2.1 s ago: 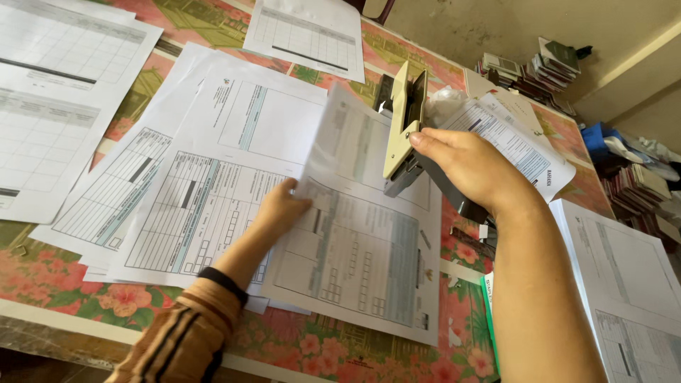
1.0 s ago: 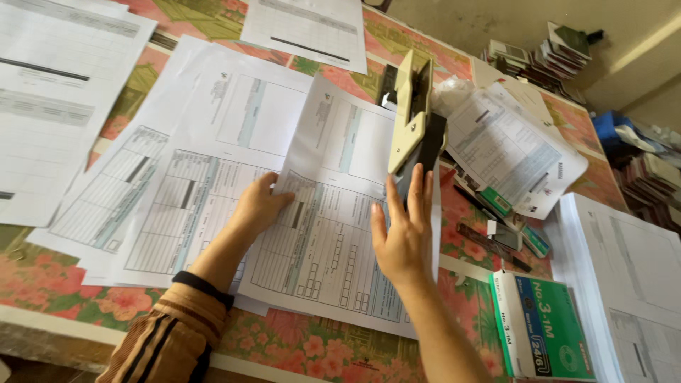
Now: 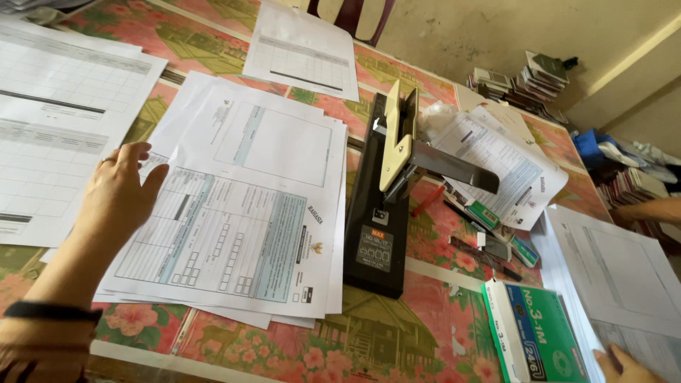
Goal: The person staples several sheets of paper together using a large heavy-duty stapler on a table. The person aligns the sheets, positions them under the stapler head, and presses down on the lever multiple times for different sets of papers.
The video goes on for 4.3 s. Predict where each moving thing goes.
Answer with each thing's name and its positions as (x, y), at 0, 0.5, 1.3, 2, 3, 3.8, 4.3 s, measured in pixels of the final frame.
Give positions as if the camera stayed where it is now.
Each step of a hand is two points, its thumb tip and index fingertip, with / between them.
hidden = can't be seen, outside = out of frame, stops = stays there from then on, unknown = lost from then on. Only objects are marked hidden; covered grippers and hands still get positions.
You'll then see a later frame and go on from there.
set of printed forms: (623, 298) (660, 313) (646, 321) (648, 325) (648, 325) (492, 336) (524, 301)
left hand: (167, 179)/(151, 159) (232, 290)/(240, 268) (231, 288)/(241, 273) (233, 288)/(241, 275) (231, 290)/(239, 277) (421, 293)/(419, 284) (376, 276)/(379, 246)
right hand: (597, 356)/(611, 347) (598, 355)/(618, 355) (624, 360)/(629, 374) (620, 381)/(627, 379) (622, 363)/(627, 370) outside/(386, 345) (547, 328)/(553, 302)

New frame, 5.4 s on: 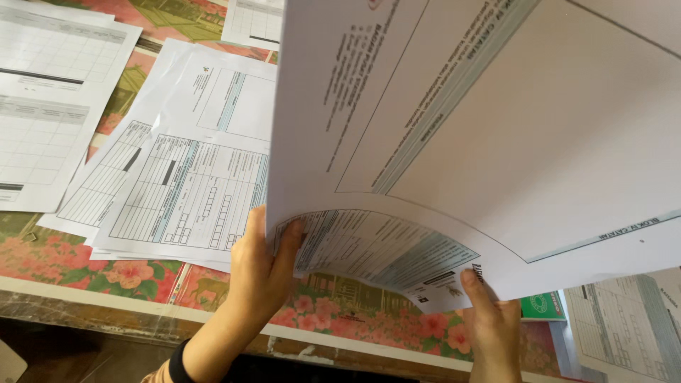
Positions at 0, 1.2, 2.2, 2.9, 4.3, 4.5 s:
set of printed forms: (447, 181) (268, 237) (386, 194) (379, 193) (330, 178) (329, 176)
left hand: (297, 233)/(286, 216) (183, 302)/(180, 283) (333, 191)/(326, 200) (334, 191)/(324, 199) (288, 181)/(271, 170) (285, 181)/(270, 170)
right hand: (473, 279)/(478, 258) (362, 283)/(354, 276) (447, 234)/(448, 231) (493, 124)/(506, 103) (360, 112)/(380, 109) (360, 120)/(382, 113)

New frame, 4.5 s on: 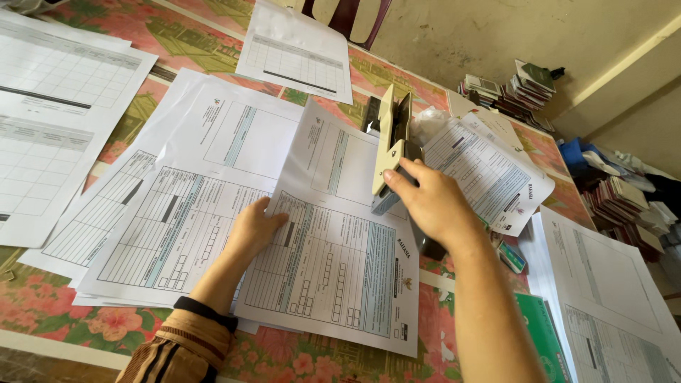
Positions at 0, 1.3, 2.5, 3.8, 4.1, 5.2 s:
heavy-duty stapler: (390, 168) (406, 186) stops
set of printed forms: (340, 223) (234, 203) stops
set of printed forms: (612, 303) (612, 303) (629, 327) (507, 337) (497, 344) (483, 253)
left hand: (292, 221)/(275, 208) (136, 182)/(122, 172) (242, 313)/(255, 298) (442, 316)/(427, 307) (424, 322)/(433, 316) (322, 284)/(307, 254)
right hand: (384, 177)/(401, 167) (576, 365)/(583, 360) (603, 374)/(603, 374) outside/(403, 379) (542, 372)/(576, 357) (507, 337)/(524, 317)

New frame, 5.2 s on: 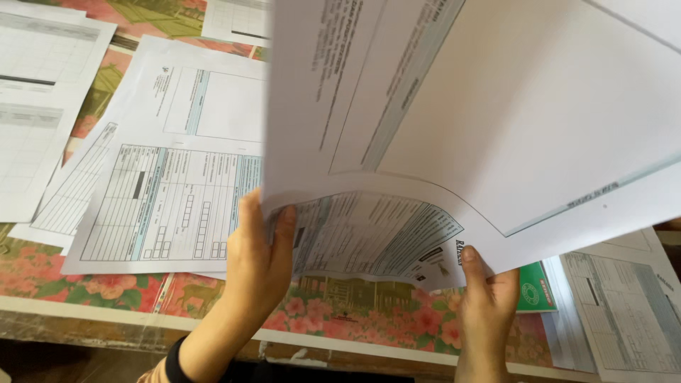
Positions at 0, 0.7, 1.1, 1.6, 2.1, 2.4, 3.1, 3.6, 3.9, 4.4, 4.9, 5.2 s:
heavy-duty stapler: (364, 117) (364, 117) (364, 117) (364, 117) (364, 117) (364, 117) (354, 107) (353, 104) (356, 103) (352, 110) (357, 123) (357, 123)
set of printed forms: (436, 170) (423, 173) (226, 220) (362, 208) (380, 195) (377, 194) (355, 205) (321, 179) (317, 180) (299, 184) (204, 162) (192, 152)
loose pile of printed forms: (80, 181) (80, 181) (80, 181) (80, 181) (80, 181) (80, 181) (80, 181) (80, 181) (80, 181) (80, 181) (80, 181) (56, 170)
left hand: (287, 220)/(272, 194) (272, 239)/(262, 226) (125, 296)/(131, 281) (291, 205)/(287, 198) (326, 190)/(313, 182) (328, 190)/(315, 182) (326, 189)/(316, 183) (274, 176)/(263, 168) (269, 176)/(256, 165) (248, 173)/(234, 160) (203, 198)/(177, 152) (249, 270)/(251, 227)
right hand: (475, 255)/(493, 238) (466, 271)/(479, 249) (343, 265)/(345, 250) (425, 236)/(423, 227) (449, 212)/(462, 201) (481, 77)/(487, 66) (338, 151)/(360, 120) (341, 101)/(362, 99) (342, 131)/(362, 115) (422, 52)/(411, 52) (329, 287)/(334, 262) (279, 258)/(290, 224)

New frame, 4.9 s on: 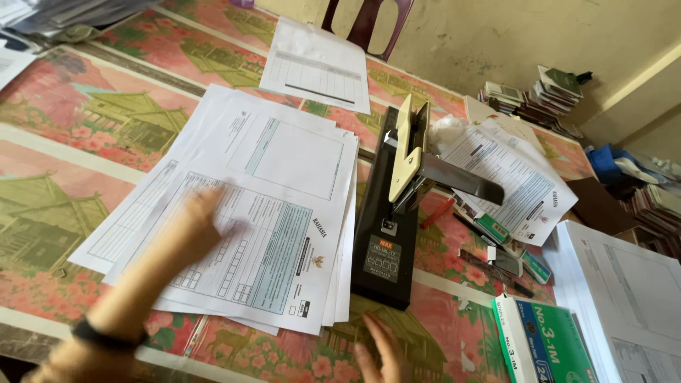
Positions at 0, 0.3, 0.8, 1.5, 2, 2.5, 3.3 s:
set of printed forms: (250, 207) (244, 199) (216, 183) (218, 177) stops
set of printed forms: (633, 314) (633, 314) (633, 314) (674, 338) outside (525, 355) (549, 289)
loose pile of printed forms: (138, 213) (132, 213) (113, 199) (199, 277) stops
left hand: (244, 242)/(228, 196) (279, 320)/(287, 277) (249, 293)/(264, 266) (264, 298)/(258, 265) (261, 292)/(257, 264) (433, 319)/(422, 300) (394, 271)/(419, 234)
right hand: (358, 350)/(363, 322) (313, 314)/(324, 277) (497, 340)/(495, 316) outside outside outside/(425, 376) (678, 359)/outside

